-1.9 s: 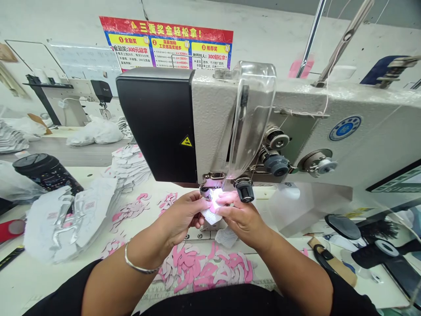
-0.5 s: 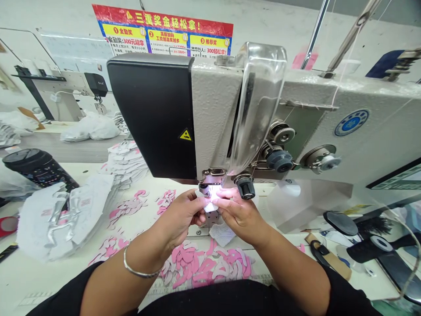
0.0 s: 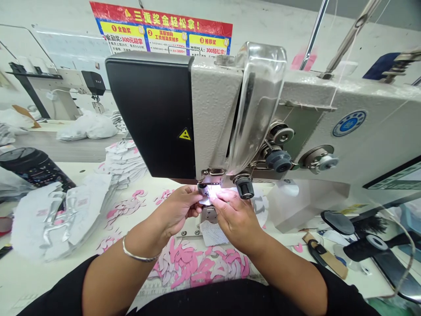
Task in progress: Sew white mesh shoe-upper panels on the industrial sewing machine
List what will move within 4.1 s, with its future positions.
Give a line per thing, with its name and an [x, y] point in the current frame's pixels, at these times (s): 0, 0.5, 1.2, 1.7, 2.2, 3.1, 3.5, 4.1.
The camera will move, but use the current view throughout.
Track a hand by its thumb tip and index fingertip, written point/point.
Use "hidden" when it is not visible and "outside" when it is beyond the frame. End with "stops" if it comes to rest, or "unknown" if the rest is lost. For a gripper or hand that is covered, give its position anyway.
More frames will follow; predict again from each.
white mesh shoe-upper panel: [217, 219] [216, 223] [215, 225] [234, 205] [235, 204] [235, 204] [235, 204] [232, 200]
curved pink trim strip: hidden hidden hidden hidden hidden [212, 254] [201, 242] [206, 206]
left hand: [208, 193]/[204, 197] [209, 188]/[203, 194] [201, 222]/[194, 231] [208, 197]/[205, 199] [203, 220]/[198, 226] [215, 257]/[208, 257] [205, 238]/[199, 247] [211, 202]/[203, 207]
right hand: [221, 209]/[211, 199] [219, 209]/[211, 200] [221, 208]/[213, 202] [232, 254]/[222, 254] [221, 260]/[218, 251] [212, 255]/[215, 255] [205, 259]/[213, 258] [221, 213]/[216, 205]

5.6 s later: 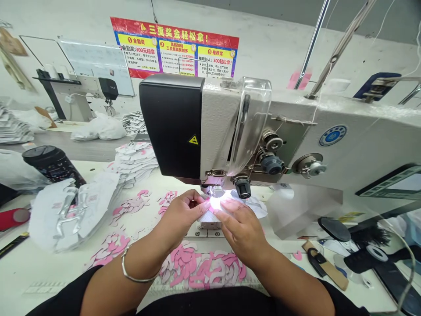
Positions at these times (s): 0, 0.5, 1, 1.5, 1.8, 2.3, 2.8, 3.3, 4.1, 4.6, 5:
curved pink trim strip: [210, 207] [210, 206] [212, 206] [212, 204] [212, 204] [212, 203] [212, 202] [214, 200] [213, 198] [211, 196] [209, 195]
left hand: [211, 202]/[203, 206] [209, 202]/[202, 206] [213, 197]/[209, 194] [213, 198]/[210, 195] [213, 197]/[210, 195] [211, 199]/[209, 193] [212, 199]/[209, 194] [212, 218]/[219, 207] [210, 215]/[220, 207] [206, 212]/[216, 203] [203, 210]/[212, 203]
right hand: [226, 218]/[213, 209] [225, 219]/[213, 210] [228, 217]/[215, 208] [229, 215]/[215, 207] [230, 215]/[216, 206] [230, 215]/[216, 206] [230, 211]/[216, 202] [229, 213]/[218, 207] [229, 215]/[221, 196] [226, 221]/[223, 199] [223, 225]/[221, 200]

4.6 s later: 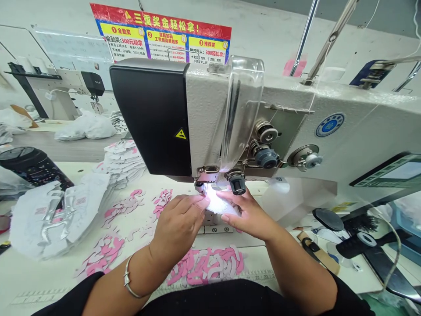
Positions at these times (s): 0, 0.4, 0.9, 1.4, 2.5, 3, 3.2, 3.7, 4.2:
white mesh shoe-upper panel: [221, 204] [220, 204] [220, 201] [220, 199] [208, 226] [207, 215] [210, 213] [227, 207] [226, 208]
curved pink trim strip: [206, 193] [204, 192] hidden hidden [182, 205] [184, 196] [183, 197] [190, 194] [189, 194]
left hand: [201, 210]/[211, 200] [198, 208]/[207, 200] [198, 202]/[202, 197] [200, 185]/[196, 185] [175, 210]/[176, 215] [165, 201]/[165, 204] [137, 207]/[135, 208] [126, 237]/[128, 236] unknown
right hand: [222, 217]/[218, 195] [219, 222]/[217, 197] [217, 216]/[218, 194] [219, 211]/[216, 189] [223, 207]/[208, 203] [226, 206]/[215, 197] [233, 212]/[227, 201] [254, 206]/[255, 200] [248, 209]/[248, 204]

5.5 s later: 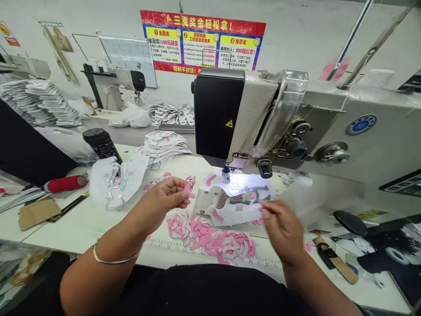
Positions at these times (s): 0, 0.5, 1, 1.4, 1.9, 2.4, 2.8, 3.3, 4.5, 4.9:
white mesh shoe-upper panel: [238, 197] [243, 190] [230, 198] [231, 199] [230, 198] [229, 199] [230, 200] [229, 201] [237, 196] [238, 197]
curved pink trim strip: [210, 179] [212, 178] hidden hidden hidden hidden hidden hidden [218, 191] [219, 191]
small pink trim piece: [187, 190] [221, 201] [226, 183] [225, 185] [225, 186] [224, 186] [226, 187] [227, 187] [230, 181] [231, 180]
left hand: [190, 191]/[188, 186] [220, 196]/[219, 196] [227, 180]/[222, 183] [225, 182]/[221, 182] [226, 184]/[220, 184] [225, 184]/[220, 185] [225, 184]/[221, 185] [227, 184]/[223, 180] [234, 182]/[234, 179] [233, 182]/[232, 179]
right hand: [262, 212]/[258, 204] [229, 205]/[229, 210] [238, 195]/[232, 190] [239, 196]/[232, 191] [239, 196]/[231, 191] [239, 196]/[228, 189] [240, 196]/[233, 185] [240, 194]/[230, 191] [246, 189]/[236, 187] [246, 188]/[235, 185]

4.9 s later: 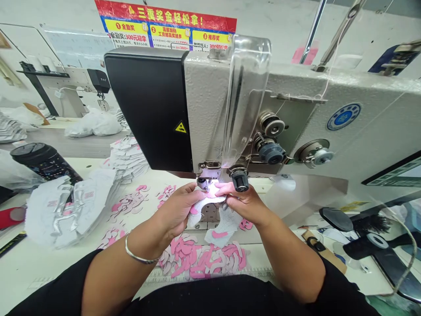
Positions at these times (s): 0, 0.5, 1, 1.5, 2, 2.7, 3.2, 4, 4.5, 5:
white mesh shoe-upper panel: [218, 211] [217, 210] [218, 210] [214, 213] [220, 214] [218, 214] [217, 214] [218, 214] [216, 216] [212, 218]
curved pink trim strip: [193, 210] hidden hidden hidden hidden hidden hidden hidden [191, 186] [192, 182]
left hand: [212, 194]/[211, 190] [210, 193]/[209, 190] [209, 192]/[204, 191] [200, 203]/[205, 196] [204, 203]/[211, 196] [209, 199]/[211, 196] [203, 199]/[208, 197] [207, 203]/[212, 197] [207, 208]/[212, 197] [203, 205]/[210, 195]
right hand: [228, 197]/[215, 196] [228, 196]/[216, 196] [228, 196]/[216, 195] [225, 201]/[211, 195] [228, 201]/[219, 196] [231, 199]/[217, 195] [233, 200]/[215, 194] [232, 201]/[213, 198] [228, 198]/[213, 196] [223, 205]/[210, 194]

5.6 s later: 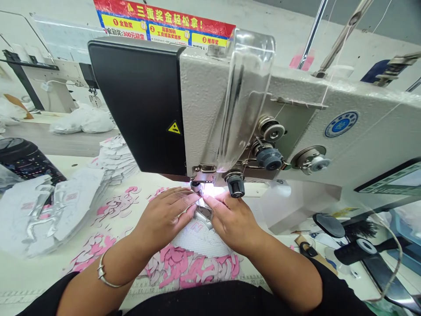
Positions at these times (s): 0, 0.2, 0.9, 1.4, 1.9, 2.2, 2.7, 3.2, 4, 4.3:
white mesh shoe-upper panel: [203, 224] [202, 222] [198, 225] [201, 213] [199, 199] [197, 199] [198, 199] [211, 200] [214, 198] [210, 205]
small pink trim piece: hidden hidden hidden hidden hidden hidden [147, 201] [206, 232] [190, 197] [194, 203]
left hand: [194, 206]/[200, 197] [193, 203]/[198, 195] [183, 208]/[184, 207] [189, 205]/[184, 198] [156, 187]/[155, 190] [156, 211]/[154, 210] [150, 206]/[151, 200] [197, 253]/[213, 228] [195, 194]/[191, 192] [195, 204]/[193, 201]
right hand: [215, 212]/[205, 197] [214, 209]/[206, 196] [213, 207]/[208, 195] [222, 201]/[216, 192] [213, 208]/[207, 193] [213, 209]/[207, 194] [213, 209]/[208, 193] [198, 255]/[202, 250] [216, 210]/[207, 203] [212, 220]/[203, 214]

